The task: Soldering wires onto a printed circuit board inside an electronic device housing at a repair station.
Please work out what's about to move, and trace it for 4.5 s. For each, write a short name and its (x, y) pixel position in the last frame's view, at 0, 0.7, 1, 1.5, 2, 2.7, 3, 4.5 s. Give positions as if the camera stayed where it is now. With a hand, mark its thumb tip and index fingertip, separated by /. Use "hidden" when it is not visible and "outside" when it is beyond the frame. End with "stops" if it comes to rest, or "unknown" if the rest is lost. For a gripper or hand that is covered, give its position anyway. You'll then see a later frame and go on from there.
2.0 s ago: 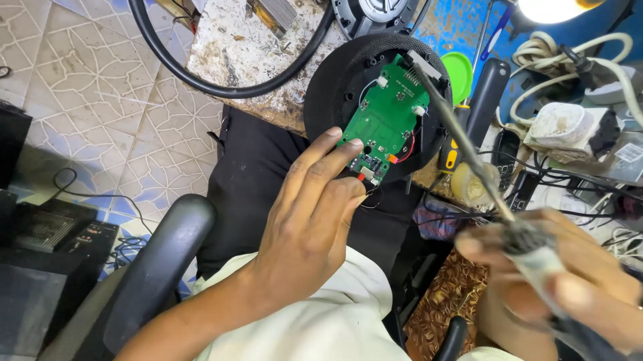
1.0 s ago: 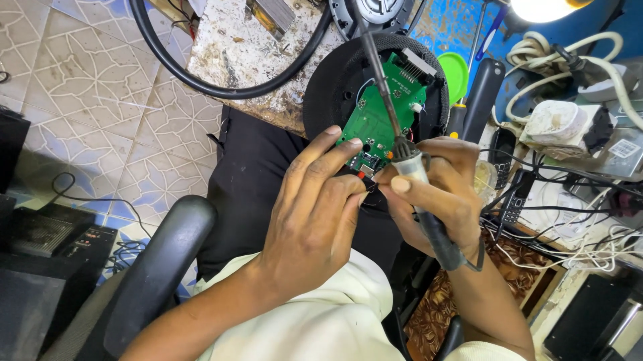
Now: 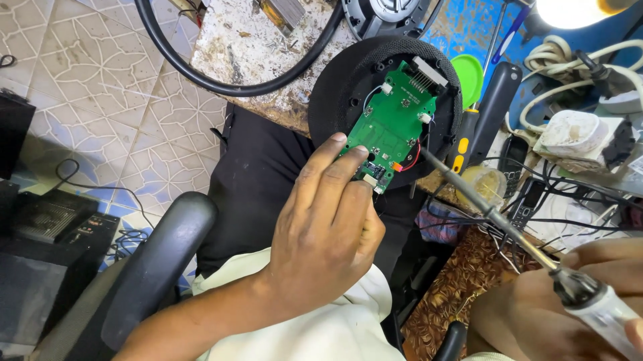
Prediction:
soldering iron: (571, 286) (525, 245) (524, 231) (521, 221) (518, 218) (516, 217) (515, 219) (510, 211)
left hand: (354, 193)/(363, 198) (358, 193)/(365, 198) (358, 194)/(365, 198) (359, 196)/(363, 198) (362, 196)/(365, 194) stops
right hand: (638, 348)/(591, 316) (625, 288)/(581, 259) (628, 259)/(583, 242) (620, 245)/(579, 229) (616, 244)/(579, 228) (612, 239)/(578, 232) (610, 241)/(579, 236) (610, 228)/(575, 225)

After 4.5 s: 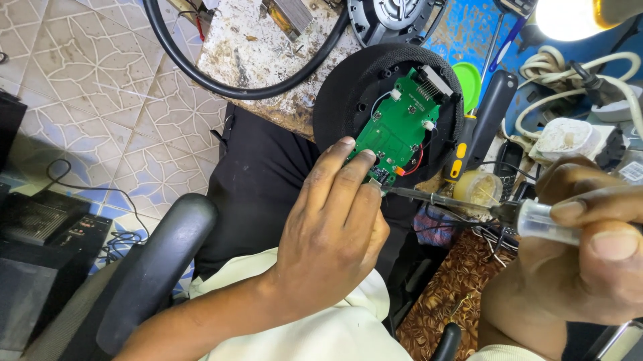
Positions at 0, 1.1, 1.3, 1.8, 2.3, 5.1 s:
soldering iron: (508, 214) (532, 281) (521, 285) (473, 209) (425, 175) hidden
left hand: (371, 198)/(372, 193) (366, 195)/(371, 198) (367, 195)/(373, 196) (373, 209)/(378, 198) (375, 212)/(379, 202) (369, 198)/(375, 191)
right hand: (605, 231)/(571, 228) (613, 348)/(604, 311) (584, 353)/(592, 322) (475, 260)/(470, 253) (403, 202)/(414, 209) unknown

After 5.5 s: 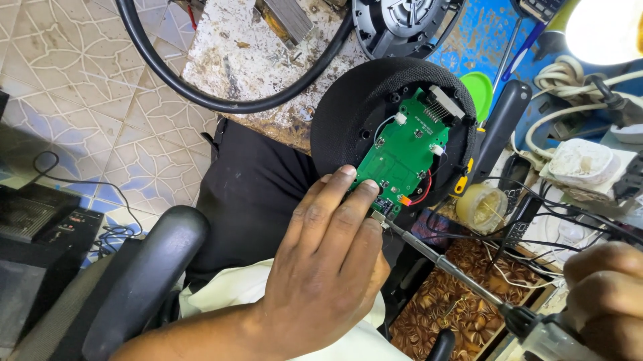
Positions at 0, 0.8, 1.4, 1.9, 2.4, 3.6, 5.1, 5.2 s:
soldering iron: (518, 320) (620, 321) (556, 263) (540, 269) (530, 268) (509, 276) stops
right hand: (617, 260)/outside outside/(574, 348) (641, 291)/(605, 259) (626, 307)/(597, 275) (621, 311)/(595, 276) (603, 326)/(588, 296) stops

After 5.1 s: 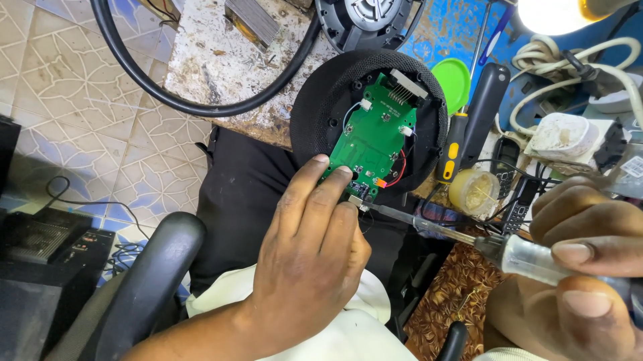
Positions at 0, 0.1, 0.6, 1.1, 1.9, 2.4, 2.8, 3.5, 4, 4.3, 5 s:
soldering iron: (491, 248) (491, 247) (495, 242) (515, 249) (549, 311) outside outside outside (555, 351) (560, 327) (555, 315)
left hand: (350, 216)/(350, 212) (351, 216)/(350, 211) (351, 217)/(352, 210) (347, 214)/(352, 211) (349, 236)/(347, 240) (350, 233)/(348, 244) (350, 234)/(349, 244) (354, 248)/(358, 238) (336, 250)/(355, 231) (358, 259)/(361, 226) (302, 248)/(307, 218)
right hand: (583, 289)/(563, 256) (585, 285)/(564, 257) (591, 275)/(569, 245) (618, 289)/(593, 253) (621, 329)/(604, 317) outside outside outside outside outside/(596, 340) (603, 350)/(574, 330)

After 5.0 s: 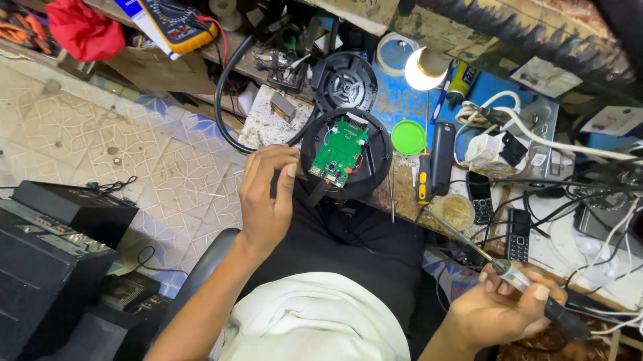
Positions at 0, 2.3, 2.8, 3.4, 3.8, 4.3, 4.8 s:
soldering iron: (501, 268) hidden hidden (498, 292) (482, 287) (474, 284) (470, 280)
white spool of solder wire: (226, 13) (198, 103) (225, 142) (226, 184) (222, 208) (126, 162) (136, 166)
left hand: (289, 164)/(295, 162) (203, 89)/(212, 79) (241, 158)/(251, 119) (265, 189)/(258, 179) (262, 208)/(266, 201) (161, 156)/(174, 156) (168, 157)/(183, 156)

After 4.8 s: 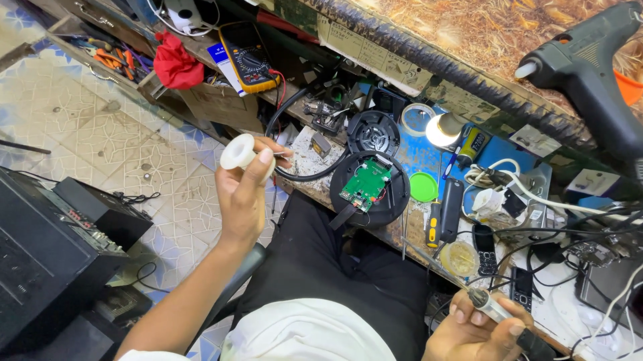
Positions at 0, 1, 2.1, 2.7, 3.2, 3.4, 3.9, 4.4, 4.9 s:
soldering iron: (478, 298) (449, 290) (438, 288) (437, 288) (448, 291) (468, 296) (525, 237) (465, 142) (399, 275)
white spool of solder wire: (244, 155) (295, 205) (307, 223) (307, 224) (301, 209) (290, 192) (271, 188) (259, 189) (266, 201)
left hand: (267, 153)/(273, 155) (324, 210)/(326, 219) (337, 230)/(335, 234) (336, 233)/(334, 235) (330, 217)/(323, 222) (310, 195)/(300, 187) (284, 187)/(283, 184) (274, 189)/(280, 193) (289, 201)/(291, 209)
right hand: (516, 324)/(495, 308) (487, 313)/(469, 297) (474, 308)/(457, 292) (472, 307)/(455, 293) (484, 312)/(468, 298) (506, 323)/(490, 307) (517, 277)/(543, 261) (442, 186)/(467, 154) (405, 298)/(410, 295)

